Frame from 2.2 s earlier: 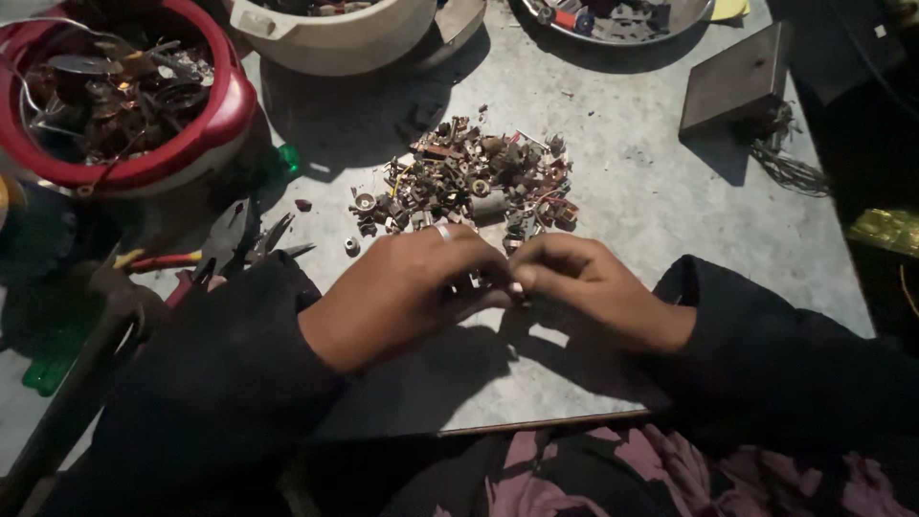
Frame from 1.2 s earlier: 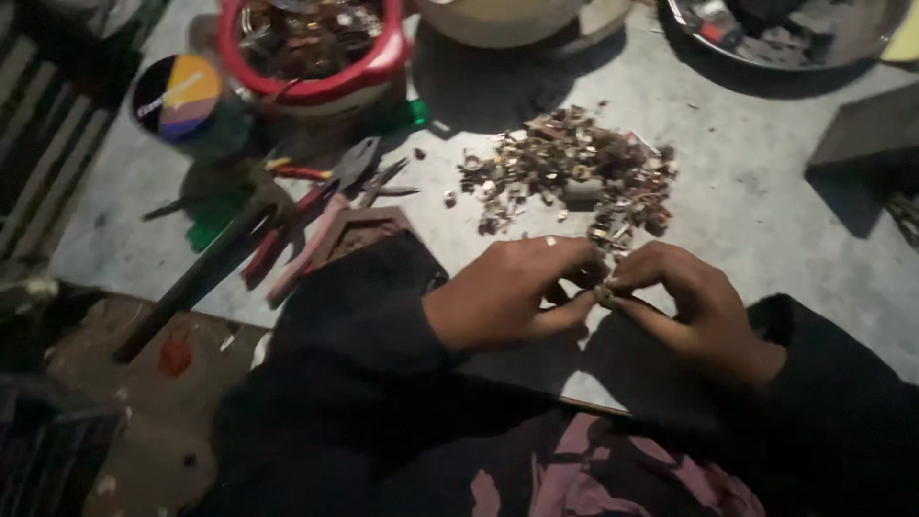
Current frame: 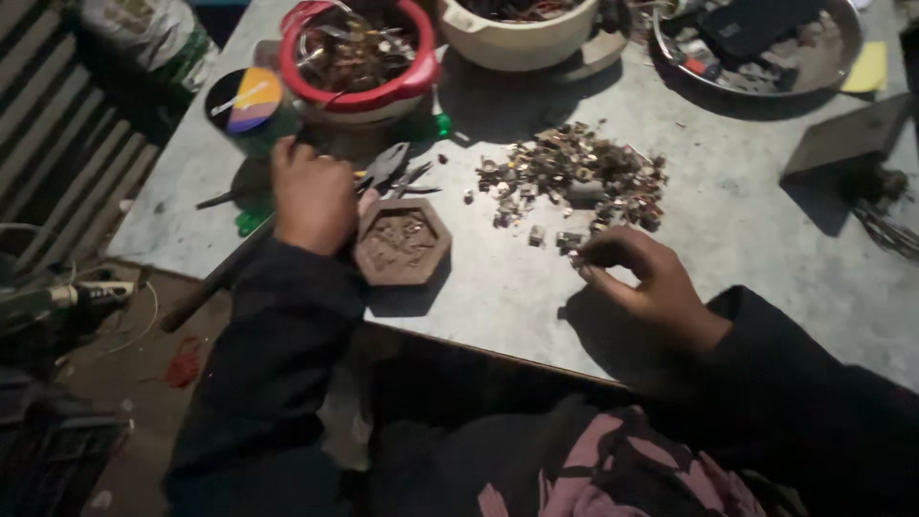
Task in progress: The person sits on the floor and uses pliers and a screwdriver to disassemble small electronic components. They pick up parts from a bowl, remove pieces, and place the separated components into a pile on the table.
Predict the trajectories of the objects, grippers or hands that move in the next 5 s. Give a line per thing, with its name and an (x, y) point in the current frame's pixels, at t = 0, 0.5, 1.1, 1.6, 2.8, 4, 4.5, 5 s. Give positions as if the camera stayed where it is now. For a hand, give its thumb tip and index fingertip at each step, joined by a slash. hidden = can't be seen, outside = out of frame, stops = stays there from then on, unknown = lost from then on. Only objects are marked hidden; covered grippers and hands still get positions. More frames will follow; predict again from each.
red and pink handled pliers: (373, 175) (389, 124) (524, 275) (540, 322) (535, 373) (493, 373) (380, 335) (349, 351)
small round metal component: (577, 258) (579, 261) (607, 250) (603, 280) (595, 312) (535, 316) (384, 258) (358, 281)
left hand: (373, 196)/(336, 183) (376, 153)/(360, 118) (466, 300)/(503, 255) (496, 357)/(509, 301) (500, 423)/(511, 400) (491, 424)/(493, 417) (379, 388)/(396, 369) (353, 392)/(370, 370)
right hand: (591, 275)/(588, 248) (592, 256)/(583, 232) (621, 258)/(614, 233) (613, 282)/(602, 266) (621, 320)/(582, 297) (553, 329)/(520, 309) (357, 229)/(327, 205) (301, 201)/(269, 192)

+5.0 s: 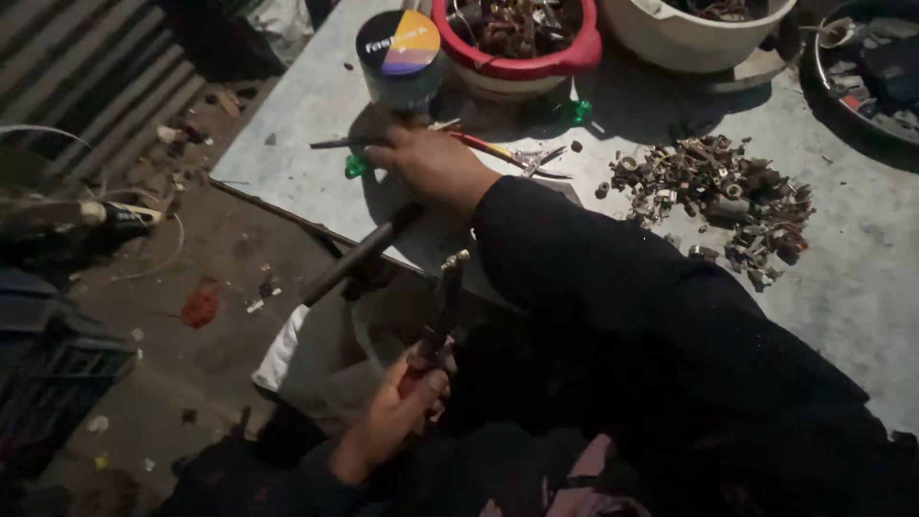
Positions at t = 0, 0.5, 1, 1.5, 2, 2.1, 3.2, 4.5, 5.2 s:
red and pink handled pliers: (437, 330) (474, 355) (570, 375) (613, 352) (624, 347) (624, 348) (575, 337) (596, 265) (596, 265)
green-handled screwdriver: (359, 162) (461, 109) (887, 280) (886, 291) (868, 288) (866, 288) (810, 324) (894, 323) (894, 323)
small round metal component: (457, 260) (528, 289) (666, 332) (693, 323) (699, 322) (699, 322) hidden (742, 363) (739, 361)
left hand: (439, 373)/(452, 354) (486, 394)/(477, 369) (588, 409)/(549, 384) (628, 371)/(563, 383) (635, 360)/(565, 385) (635, 361)/(564, 379) (597, 378)/(572, 342) (761, 387)/(750, 343) (739, 373)/(742, 344)
right hand: (403, 166)/(372, 150) (448, 126)/(437, 69) (845, 295)/(874, 248) (823, 312)/(893, 263) (802, 319)/(866, 267) (794, 320)/(854, 268) (818, 342)/(806, 300) (765, 383)/(757, 359) (757, 377)/(760, 355)

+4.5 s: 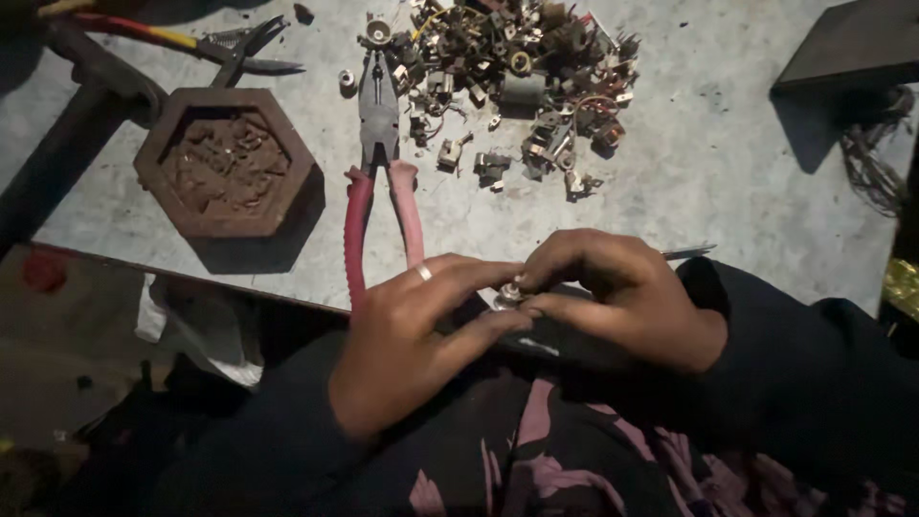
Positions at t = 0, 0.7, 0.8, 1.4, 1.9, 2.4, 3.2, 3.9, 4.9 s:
small round metal component: (510, 293) (509, 289) (510, 289) (558, 229) hidden hidden hidden hidden hidden
small brown component: hidden hidden hidden hidden hidden hidden (553, 161) (560, 25) hidden
left hand: (514, 327)/(508, 274) (503, 306)/(504, 273) (505, 306)/(504, 274) (503, 335)/(491, 262) (425, 329)/(417, 279) (482, 367)/(478, 334) (554, 152)/(562, 131) (537, 39)/(559, 7) unknown
right hand: (543, 305)/(536, 279) (536, 299)/(536, 276) (535, 300)/(538, 276) (577, 246)/(582, 221) (529, 76)/(523, 22) (571, 281)/(563, 243) (571, 187)/(580, 148) (854, 81)/(826, 70) (545, 170)/(521, 135)

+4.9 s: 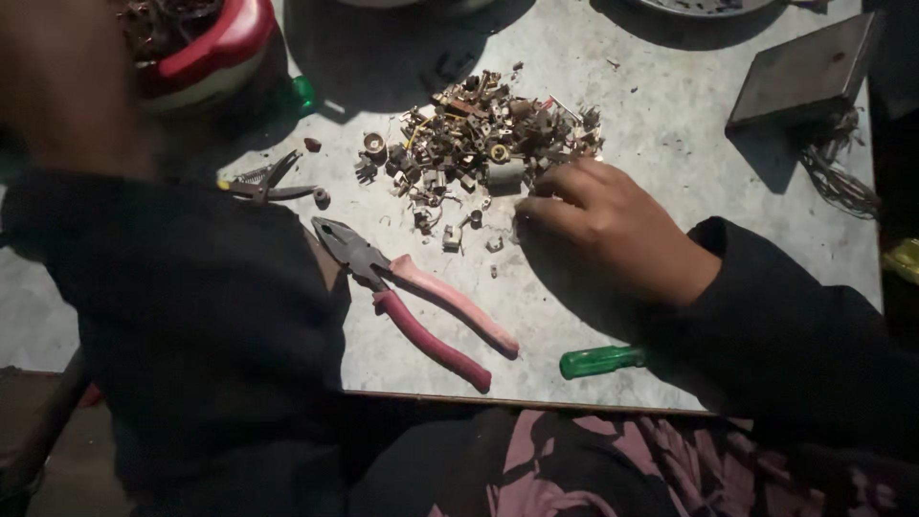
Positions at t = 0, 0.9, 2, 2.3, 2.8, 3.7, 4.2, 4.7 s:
small dark electronic part: hidden hidden hidden (586, 192) (562, 210) (555, 177) (567, 194) (600, 192)
right hand: (549, 229)/(522, 204) (799, 104)/(775, 104) (531, 239)/(524, 204) (590, 193)/(571, 172) (587, 216)/(576, 184) (596, 200)/(593, 179) (594, 209)/(589, 184) (629, 190)/(622, 170)

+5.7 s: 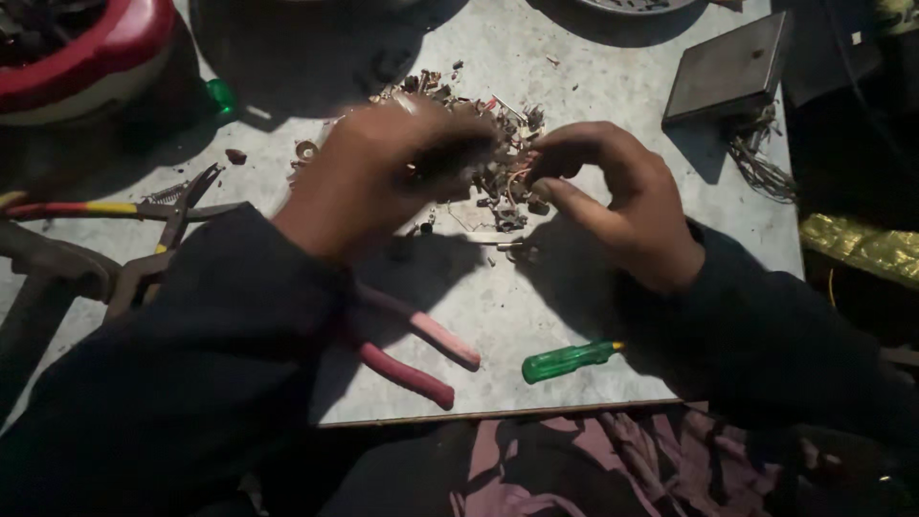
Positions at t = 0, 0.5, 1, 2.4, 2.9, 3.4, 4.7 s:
right hand: (539, 202)/(533, 167) (550, 244)/(538, 217) (521, 258)/(518, 231) (759, 72)/(749, 61) (736, 67)/(732, 62) (822, 1)/outside (771, 5)/(776, 11)

